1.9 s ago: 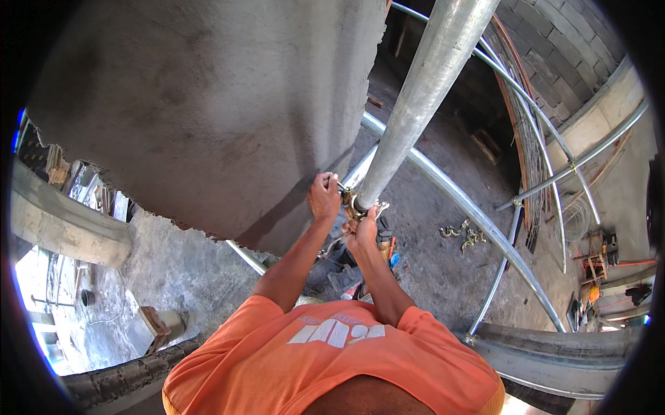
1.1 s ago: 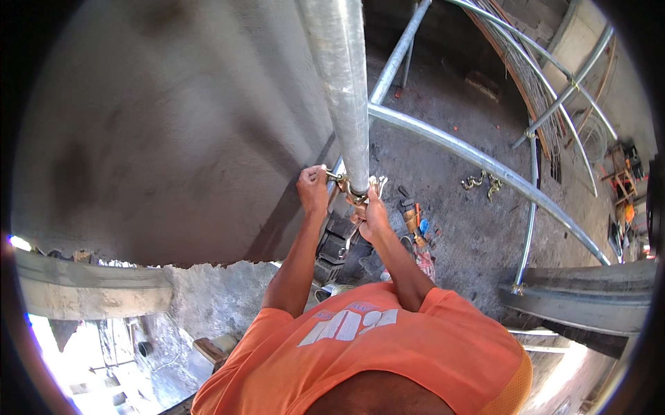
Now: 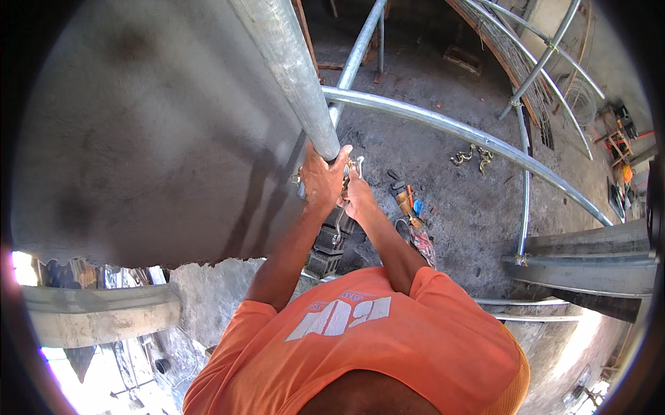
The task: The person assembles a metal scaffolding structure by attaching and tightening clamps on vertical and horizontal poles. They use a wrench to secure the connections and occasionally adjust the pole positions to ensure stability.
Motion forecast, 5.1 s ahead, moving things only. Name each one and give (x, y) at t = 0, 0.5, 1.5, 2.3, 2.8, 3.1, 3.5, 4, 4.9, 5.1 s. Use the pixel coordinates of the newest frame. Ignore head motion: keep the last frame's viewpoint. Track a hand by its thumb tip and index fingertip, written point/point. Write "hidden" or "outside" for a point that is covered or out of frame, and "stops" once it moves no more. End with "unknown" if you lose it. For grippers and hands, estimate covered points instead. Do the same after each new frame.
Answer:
silver double-ended ring wrench: (348, 197) (348, 194) (353, 195) (358, 192) (354, 187) (348, 191) (348, 189) (351, 194) (369, 227) (365, 214)
brass-coloured scaffold swivel clamp: (330, 181) (327, 176) (330, 172) (333, 169) (328, 170) stops
left hand: (348, 152)/(323, 142) (336, 113)/(328, 108) (339, 137)/(342, 119) (312, 167)/(308, 154) (303, 156)/(305, 152) (301, 151)/(297, 145) (299, 153)/(297, 153) (339, 181)/(306, 152) (348, 181)/(312, 154) (346, 178)/(312, 154)
right hand: (352, 167)/(342, 172) (349, 156)/(337, 169) (356, 159)/(340, 169) (359, 156)/(340, 164) (355, 157)/(336, 166) (353, 157)/(336, 165) (353, 157)/(337, 165) (355, 156)/(338, 170) (371, 217)/(364, 219) (367, 208)/(363, 201)

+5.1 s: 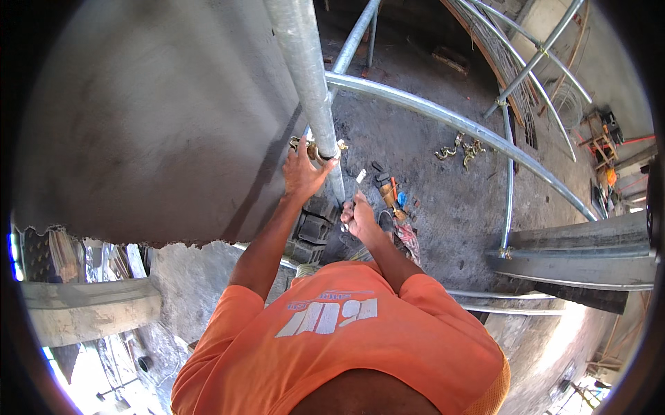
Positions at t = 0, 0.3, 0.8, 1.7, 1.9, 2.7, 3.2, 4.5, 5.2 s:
silver double-ended ring wrench: (352, 202) (350, 183) (349, 177) (365, 173) (368, 164) (351, 171) (374, 186) (346, 181) (371, 152)
galvanized steel pipe: (342, 62) (354, 60) (331, 59) (321, 43) (323, 43) (320, 12) (320, 28) outside (324, 24)
right hand: (354, 196)/(350, 189) (349, 176)/(348, 164) (352, 170)/(347, 165) (366, 169)/(365, 161) (362, 179)/(367, 167) (342, 166)/(342, 171) (354, 202)/(368, 181) (338, 168)/(337, 167) (368, 142)/(360, 150)

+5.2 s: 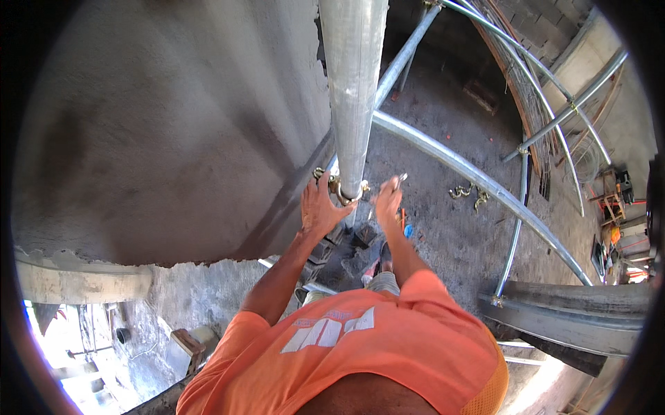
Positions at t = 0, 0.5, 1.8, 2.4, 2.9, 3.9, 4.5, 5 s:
silver double-ended ring wrench: (390, 190) (370, 204) (369, 210) (363, 212) (365, 203) (376, 201) (373, 218) (376, 214)
long galvanized steel pole: (352, 114) (352, 114) (352, 114) (353, 132) (354, 137) (353, 125) stops
galvanized steel pipe: (386, 85) (382, 92) (349, 142) (377, 98) (378, 99) (385, 88) (346, 144) (371, 99)
left hand: (351, 206)/(327, 172) (351, 206)/(326, 171) (334, 177)/(335, 182) (337, 179)/(324, 179) (346, 206)/(319, 173) (352, 203)/(318, 176) (340, 191)/(323, 174) (345, 168)/(340, 170)
right hand: (389, 179)/(379, 185) (368, 184)/(365, 186) (370, 181)/(362, 186) (364, 181)/(355, 187) (362, 177)/(353, 186) (368, 178)/(363, 183) (366, 185)/(363, 186) (375, 185)/(368, 185)

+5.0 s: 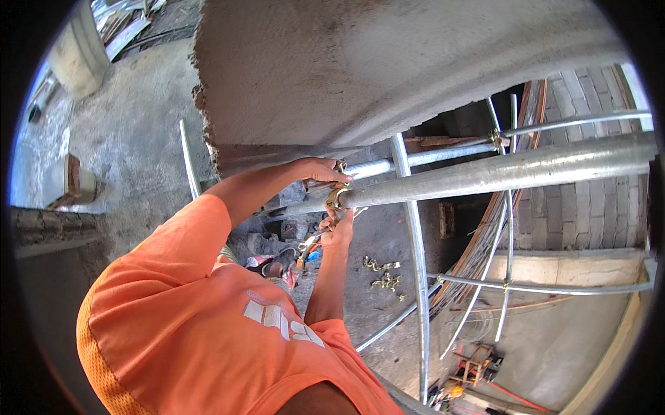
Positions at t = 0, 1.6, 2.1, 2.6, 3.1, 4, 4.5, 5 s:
silver double-ended ring wrench: (330, 228) (327, 221) (325, 208) (320, 211) (322, 209) (326, 213) (327, 216) (340, 225)
brass-coloured scaffold swivel clamp: (338, 190) (335, 189) (330, 181) (319, 186) (330, 181) (335, 180) stops
galvanized steel pipe: (416, 160) (385, 165) (420, 163) (421, 159) (429, 164) (423, 166) stops
left hand: (352, 180)/(340, 175) (343, 189)/(337, 181) (326, 182)/(328, 172) (324, 156)/(319, 177) (337, 165)/(331, 179) (341, 167)/(331, 177) (335, 176)/(326, 178) (335, 176)/(326, 176)
right hand: (351, 209)/(345, 203) (350, 204)/(343, 198) (347, 199)/(341, 196) (340, 197)/(332, 193) (347, 201)/(338, 193) (351, 202)/(342, 194) (349, 205)/(340, 196) (354, 206)/(349, 203)

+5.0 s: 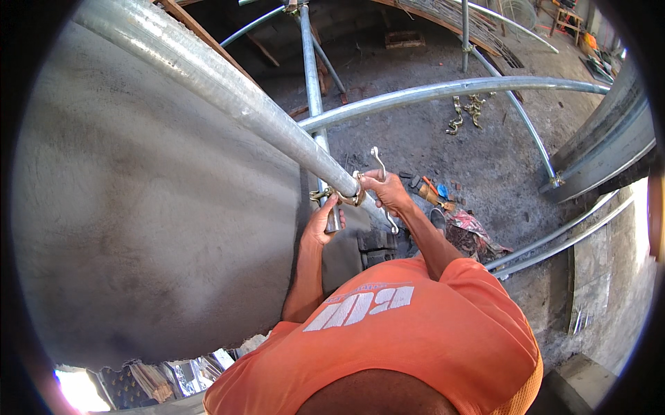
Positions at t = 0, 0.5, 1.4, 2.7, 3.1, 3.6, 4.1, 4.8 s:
silver double-ended ring wrench: (384, 191) (377, 190) (371, 177) (374, 172) (376, 181) (372, 182) (367, 175) (369, 181)
long galvanized steel pole: (291, 138) (291, 141) (297, 144) (230, 43) (265, 112) (283, 132) stops
galvanized steel pipe: (315, 104) (315, 107) (314, 107) (310, 80) (312, 91) (315, 101) stops

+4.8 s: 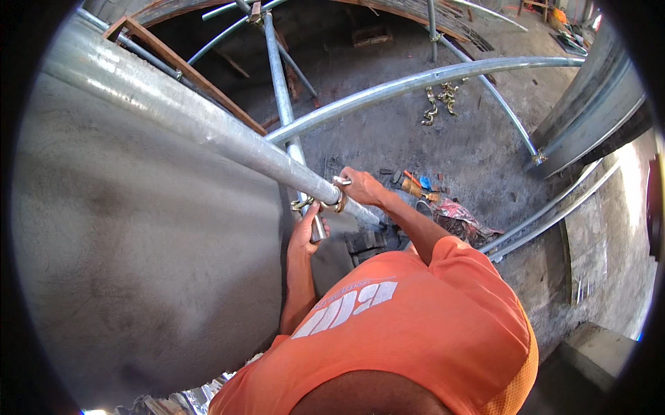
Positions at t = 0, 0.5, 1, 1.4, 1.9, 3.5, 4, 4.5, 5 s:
silver double-ended ring wrench: (349, 184) (343, 183) (339, 182) (346, 186) (371, 219) (354, 223) (371, 203) (358, 191) (357, 214)
right hand: (335, 181)/(345, 183) (333, 182)/(338, 182) (331, 181)/(336, 183) (336, 184)/(339, 183) (354, 194)/(357, 205) (340, 223)/(343, 228) (370, 215)/(372, 213) (360, 196)/(356, 189) (353, 227)/(355, 234)

